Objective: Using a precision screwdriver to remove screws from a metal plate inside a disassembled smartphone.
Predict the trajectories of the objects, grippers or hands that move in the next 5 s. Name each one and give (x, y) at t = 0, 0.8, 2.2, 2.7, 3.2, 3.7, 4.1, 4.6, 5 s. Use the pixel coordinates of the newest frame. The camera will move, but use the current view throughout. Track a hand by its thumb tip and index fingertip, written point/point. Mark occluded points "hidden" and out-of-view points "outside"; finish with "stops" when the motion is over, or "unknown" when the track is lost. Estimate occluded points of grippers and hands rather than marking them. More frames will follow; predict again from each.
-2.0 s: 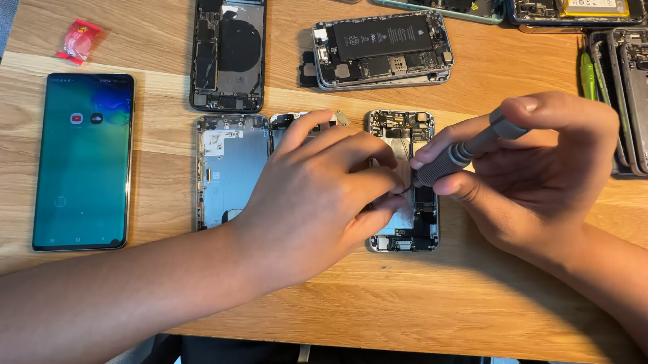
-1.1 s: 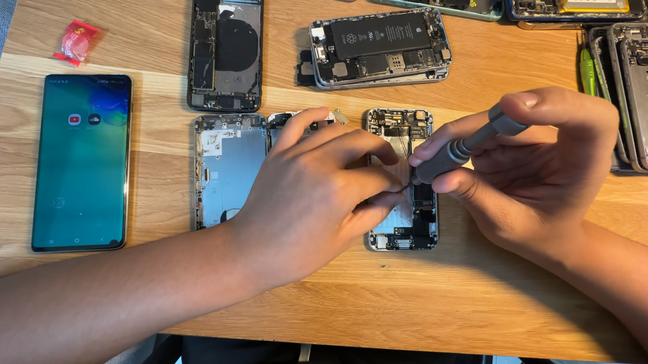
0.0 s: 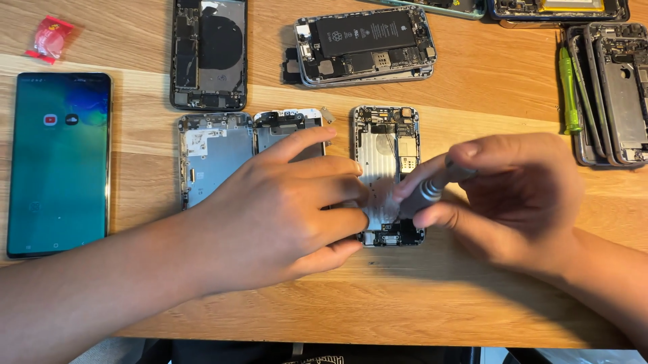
gray precision screwdriver: (431, 189) (415, 200) (415, 247) (420, 241) (423, 211) (441, 136) (462, 157) (457, 165) (458, 166)
left hand: (359, 240)/(353, 228) (356, 237)/(349, 225) (354, 230)/(344, 224) (359, 223)/(345, 225) (355, 231)/(364, 222) (359, 230)/(349, 225) (377, 226)/(380, 201) (379, 220)/(385, 210) (380, 219)/(384, 211)
right hand: (425, 227)/(466, 153) (417, 235)/(446, 171) (437, 259)/(431, 261) (427, 254)/(441, 249) (432, 237)/(450, 195) (430, 152)/(482, 101) (457, 186)/(533, 117) (448, 191)/(528, 124) (451, 192)/(531, 129)

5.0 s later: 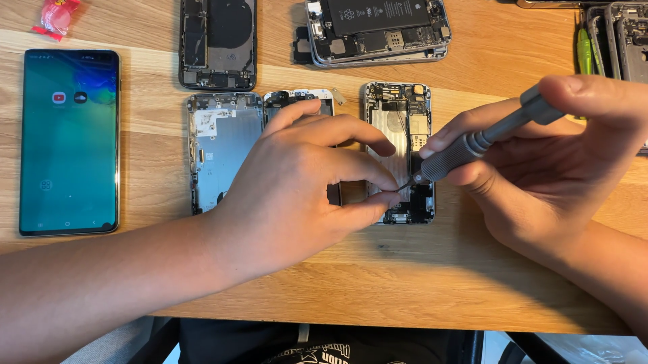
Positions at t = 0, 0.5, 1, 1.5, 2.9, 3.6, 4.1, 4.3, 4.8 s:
gray precision screwdriver: (476, 144) (485, 140) (445, 187) (442, 191) (444, 216) (433, 109) (426, 115) (438, 113) (448, 151)
left hand: (391, 201)/(395, 194) (377, 215)/(386, 197) (364, 203)/(365, 208) (366, 206)/(365, 208) (364, 212)/(356, 209) (368, 206)/(356, 213) (367, 195)/(364, 201) (366, 188)/(362, 193) (386, 200)/(379, 181)
right hand: (467, 172)/(559, 100) (475, 171)/(559, 90) (443, 221)/(470, 167) (437, 231)/(450, 170) (461, 222)/(483, 219) (420, 140)/(482, 69) (415, 146)/(469, 76) (424, 145)/(493, 75) (448, 155)/(507, 104)

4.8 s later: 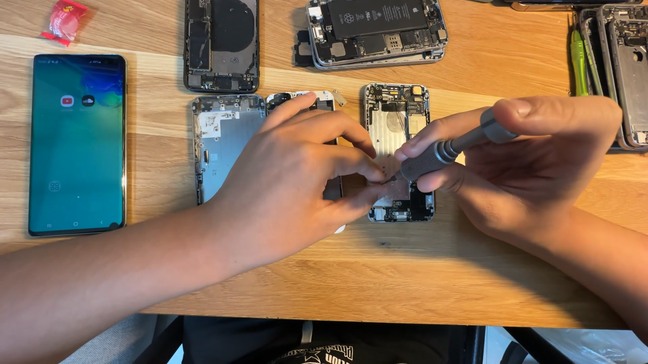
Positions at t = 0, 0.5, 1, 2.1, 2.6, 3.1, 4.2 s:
gray precision screwdriver: (447, 151) (448, 149) (448, 153) (451, 152) (428, 184) (420, 185) (420, 205)
left hand: (388, 198)/(381, 180) (387, 200)/(382, 185) (389, 198)/(377, 189) (396, 198)/(380, 186) (353, 208)/(383, 206) (347, 200)/(379, 207) (344, 198)/(363, 208)
right hand: (447, 155)/(502, 104) (436, 159)/(506, 102) (440, 160)/(510, 113) (455, 167)/(518, 108) (449, 224)/(458, 163) (429, 223)/(442, 158) (424, 218)/(447, 200)

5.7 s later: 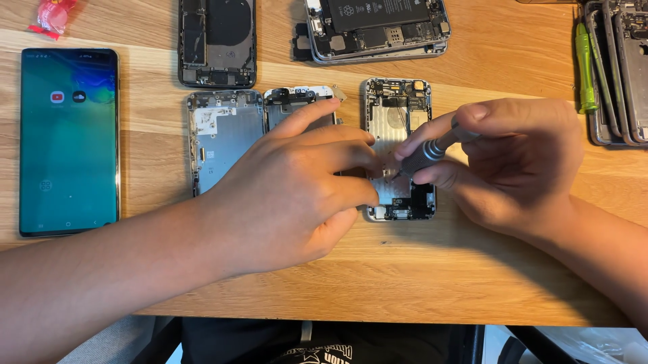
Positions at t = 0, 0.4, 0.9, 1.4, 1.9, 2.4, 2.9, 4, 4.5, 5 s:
gray precision screwdriver: (432, 150) (423, 153) (453, 159) (450, 161) (452, 161) (452, 162) (454, 160) (432, 191) (428, 193) (431, 185)
left hand: (347, 195)/(372, 207) (347, 186)/(372, 199) (388, 206)/(383, 189) (388, 204)/(385, 191) (387, 206)/(382, 194) (387, 206)/(383, 194) (386, 210)/(388, 188) (364, 207)/(372, 207) (365, 212)/(372, 207) (364, 218)/(376, 201)
right hand: (424, 179)/(465, 115) (417, 180)/(454, 119) (456, 190)/(530, 120) (447, 192)/(518, 118) (443, 194)/(514, 110) (452, 197)/(513, 113) (454, 199)/(527, 114) (432, 231)/(460, 171) (429, 230)/(451, 176) (452, 220)/(475, 161)

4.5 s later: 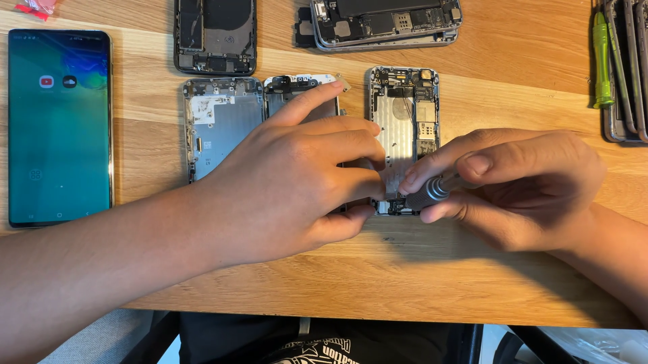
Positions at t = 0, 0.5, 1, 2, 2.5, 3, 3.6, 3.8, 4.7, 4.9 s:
gray precision screwdriver: (437, 188) (441, 180) (422, 180) (418, 195) (421, 204) (467, 107) (448, 100) (448, 102) (461, 149) (462, 148)
left hand: (370, 207)/(378, 202) (369, 212)/(381, 196) (369, 218)/(375, 184) (369, 205)/(363, 185) (373, 204)/(371, 181) (373, 209)/(364, 194) (384, 206)/(377, 185) (379, 189)/(376, 173) (387, 182)/(378, 185) (390, 184)/(391, 179)
right hand: (436, 227)/(463, 171) (462, 217)/(490, 155) (445, 212)/(452, 162) (424, 206)/(445, 190) (428, 217)/(446, 210) (440, 138)/(536, 72) (423, 125)/(499, 61) (424, 129)/(498, 62) (468, 162)/(525, 108) (462, 149)/(524, 106)

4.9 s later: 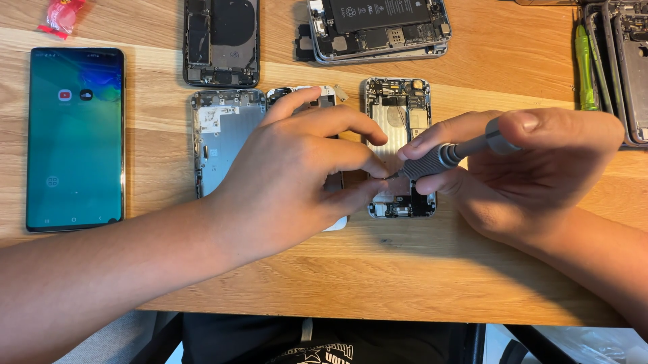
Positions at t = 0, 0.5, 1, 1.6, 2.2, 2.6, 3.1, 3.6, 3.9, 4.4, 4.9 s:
gray precision screwdriver: (450, 154) (455, 152) (460, 154) (496, 113) (476, 102) (471, 105) (465, 121) (471, 113) (470, 115) (463, 121) (462, 125)
left hand: (384, 188)/(385, 184) (384, 186)/(385, 182) (390, 207)/(377, 182) (370, 210)/(366, 187) (365, 202)/(362, 190) stops
right hand: (451, 155)/(501, 115) (445, 170)/(531, 116) (457, 157)/(534, 113) (464, 135)/(566, 74) (454, 126)/(529, 63) (450, 132)/(522, 65) (477, 123)/(503, 88) (471, 155)/(513, 78) (490, 131)/(511, 81) (474, 122)/(497, 94) (450, 142)/(498, 105)

